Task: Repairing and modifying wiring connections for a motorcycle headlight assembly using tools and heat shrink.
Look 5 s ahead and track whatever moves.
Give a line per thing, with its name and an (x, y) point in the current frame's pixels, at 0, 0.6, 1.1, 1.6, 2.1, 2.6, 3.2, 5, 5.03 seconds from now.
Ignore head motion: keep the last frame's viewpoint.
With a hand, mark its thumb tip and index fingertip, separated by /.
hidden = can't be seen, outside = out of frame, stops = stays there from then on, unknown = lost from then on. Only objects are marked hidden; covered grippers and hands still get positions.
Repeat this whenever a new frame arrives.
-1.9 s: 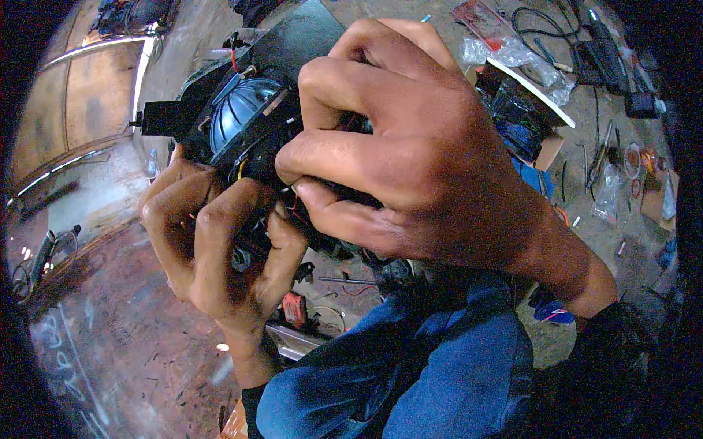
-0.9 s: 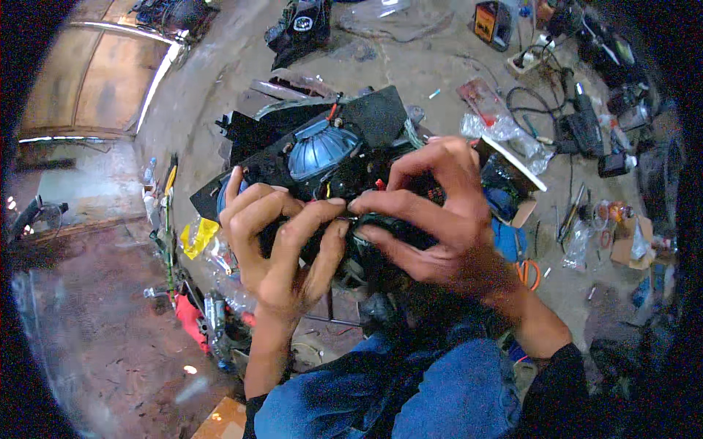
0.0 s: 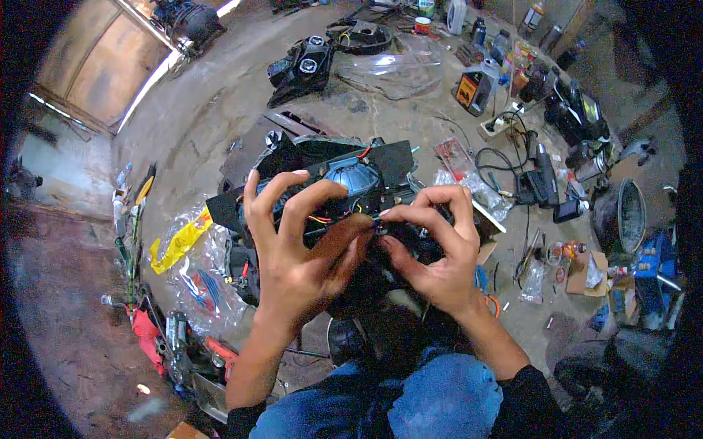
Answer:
yellow, red and green lighter: hidden (470, 289) (470, 289) (470, 289) (469, 281) (491, 282) (471, 274) (371, 270) (371, 270)
thin black headlight wire: (377, 221) (373, 212) (363, 206) (341, 238) (353, 244) (356, 242) (359, 225) stops
left hand: (354, 237)/(360, 224) (349, 228)/(353, 207) (336, 216)/(342, 195) (262, 244)/(232, 211) (326, 274)/(333, 261) (341, 264)/(344, 255) (277, 330)/(262, 323) (417, 311)/(409, 303) (416, 310)/(409, 304)
right hand: (383, 244)/(393, 216) (380, 228)/(380, 199) (392, 215)/(394, 184) (484, 314)/(487, 302) (461, 310)/(467, 292) (480, 300)/(485, 290) (489, 271)/(493, 255) (486, 219)/(454, 234) (485, 217)/(453, 233)

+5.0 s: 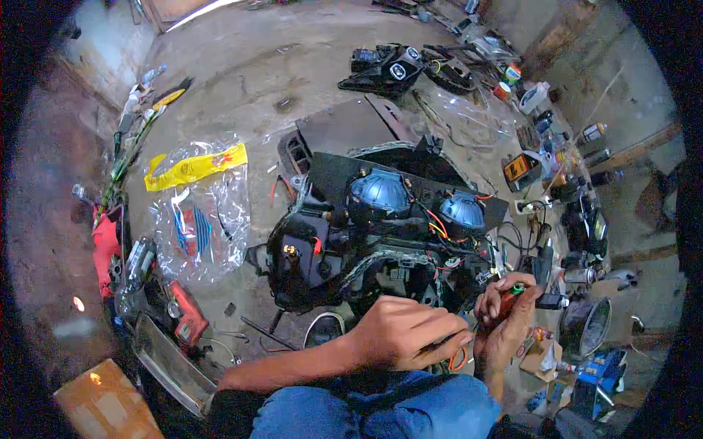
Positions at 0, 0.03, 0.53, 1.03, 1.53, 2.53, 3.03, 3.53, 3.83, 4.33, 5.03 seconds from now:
yellow, red and green lighter: (510, 299) (508, 298) (502, 296) (500, 297) (496, 289) (496, 279) (480, 265) stops
thin black headlight wire: (453, 259) (453, 259) (453, 259) (453, 259) (463, 253) (471, 248) stops
left hand: (459, 339)/(457, 331) (458, 339)/(456, 332) (446, 264)/(416, 203) (453, 278)/(442, 215) (448, 270)/(455, 236) (457, 259)/(465, 237) (456, 259)/(466, 237) (453, 262)/(466, 240) stops
right hand: (534, 286)/(503, 287) (534, 284)/(503, 286) (488, 293)/(482, 297) (497, 291)/(478, 300) (504, 264)/(471, 289) (507, 252)/(473, 276) (487, 255)/(465, 257) (483, 266)/(469, 253) (482, 258)/(461, 254) (496, 256)/(462, 260) (492, 259)/(464, 247)

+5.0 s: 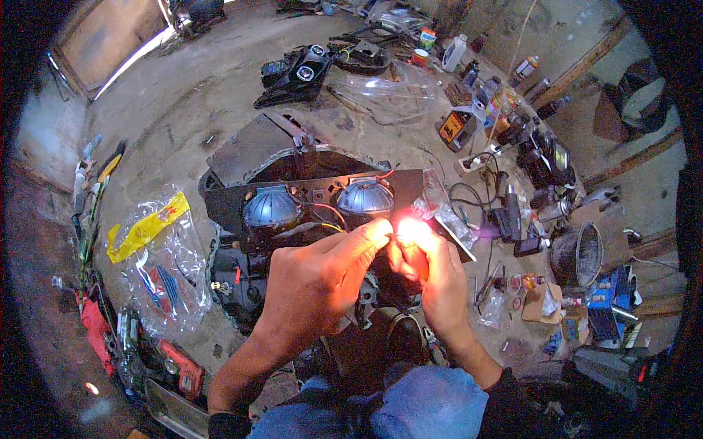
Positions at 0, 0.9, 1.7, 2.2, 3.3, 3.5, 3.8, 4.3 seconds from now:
yellow, red and green lighter: (409, 247) (433, 242) (551, 181) (539, 267) (442, 224) (431, 221) (424, 222) (556, 193)
thin black headlight wire: (392, 235) (396, 234) (389, 232) (388, 226) (392, 218) (389, 219) (391, 219) (385, 215)
left hand: (373, 253)/(384, 224) (374, 258)/(388, 224) (372, 253)/(384, 221) (378, 244)/(382, 221) (383, 228)/(380, 213) (381, 230)/(378, 215) (381, 236)/(380, 214) (377, 226)/(376, 213)
right hand: (418, 236)/(386, 232) (411, 250)/(409, 222) (518, 173)/(523, 169) (524, 252)/(522, 253) (403, 226)/(403, 206) (398, 227)/(401, 209) (396, 224)/(397, 205) (535, 177)/(530, 178)

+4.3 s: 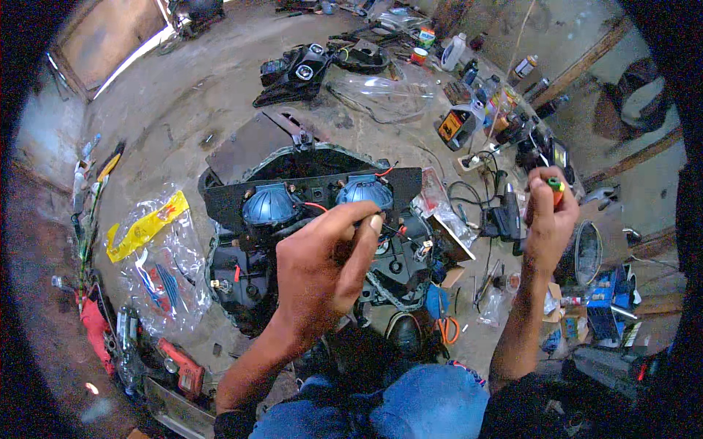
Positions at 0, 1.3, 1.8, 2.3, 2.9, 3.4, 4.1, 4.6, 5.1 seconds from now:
yellow, red and green lighter: (555, 191) (409, 215) (408, 217) (407, 217) (443, 222) (422, 228) (533, 278) (492, 312) (490, 304)
thin black headlight wire: (382, 213) (392, 213) (390, 215) (389, 217) (393, 222) (390, 225) (388, 220) (370, 242) (370, 242)
left hand: (374, 224)/(373, 211) (378, 222)/(376, 212) (378, 224)/(375, 211) (378, 224)/(374, 213) (377, 235)/(381, 220) (373, 244)/(382, 220) (376, 232)/(375, 218) (365, 221)/(370, 190) (348, 224)/(340, 206)
right hand: (533, 175)/(528, 176) (420, 200)/(420, 201) (418, 199)/(412, 207) (416, 202)/(408, 208) (413, 234)/(410, 204) (401, 238)/(401, 216) (521, 264)/(522, 270) (481, 303)/(480, 304) (468, 284)/(463, 284)

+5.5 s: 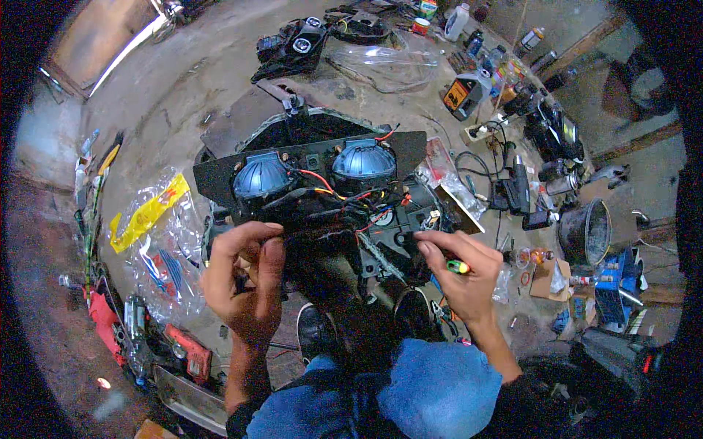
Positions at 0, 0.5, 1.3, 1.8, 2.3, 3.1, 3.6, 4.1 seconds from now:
yellow, red and green lighter: (458, 267) (414, 252) (443, 237) (445, 247) (437, 252) (454, 258) (455, 255) (464, 236)
thin black headlight wire: (360, 216) (360, 216) (402, 208) (400, 212) (401, 210) (394, 215) (399, 217) (382, 212)
left hand: (272, 238)/(266, 226) (372, 218)/(373, 177) (376, 226)/(383, 204) (375, 227)/(389, 202) (367, 228)/(386, 201) (392, 239)/(398, 215) (386, 235)/(391, 216) (387, 226)/(385, 210)
right hand: (424, 247)/(424, 232) (388, 233)/(389, 216) (404, 213)/(412, 199) (402, 222)/(409, 207) (401, 223)/(409, 206) (413, 235)/(417, 224) (412, 233)/(413, 224) (457, 224)/(443, 217)

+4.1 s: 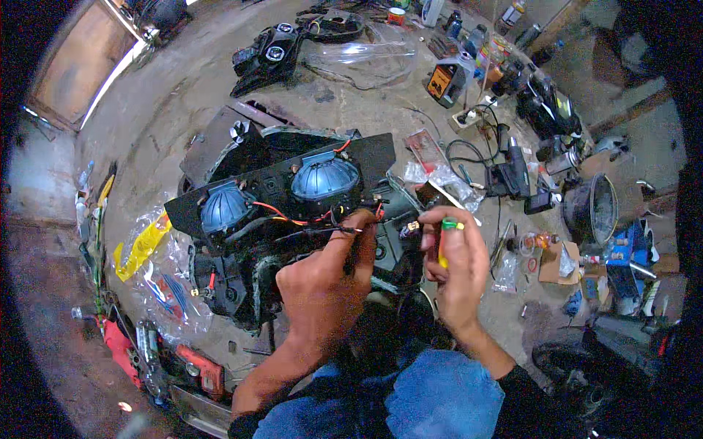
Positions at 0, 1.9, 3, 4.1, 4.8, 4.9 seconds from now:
yellow, red and green lighter: (446, 241) (421, 253) (424, 254) (429, 230) (534, 300) (507, 311)
thin black headlight wire: (347, 229) (375, 224) (378, 224) (383, 221) (366, 228) (367, 232)
left hand: (363, 238)/(357, 222) (382, 244)/(378, 229) (382, 246)/(378, 229) (385, 245)/(384, 225) (375, 244)/(375, 230) (368, 242)/(368, 223)
right hand: (436, 229)/(422, 223) (421, 221)/(420, 263) (420, 223)/(418, 262) (407, 236)/(407, 216) (523, 292)/(524, 291) (495, 305)/(495, 306)

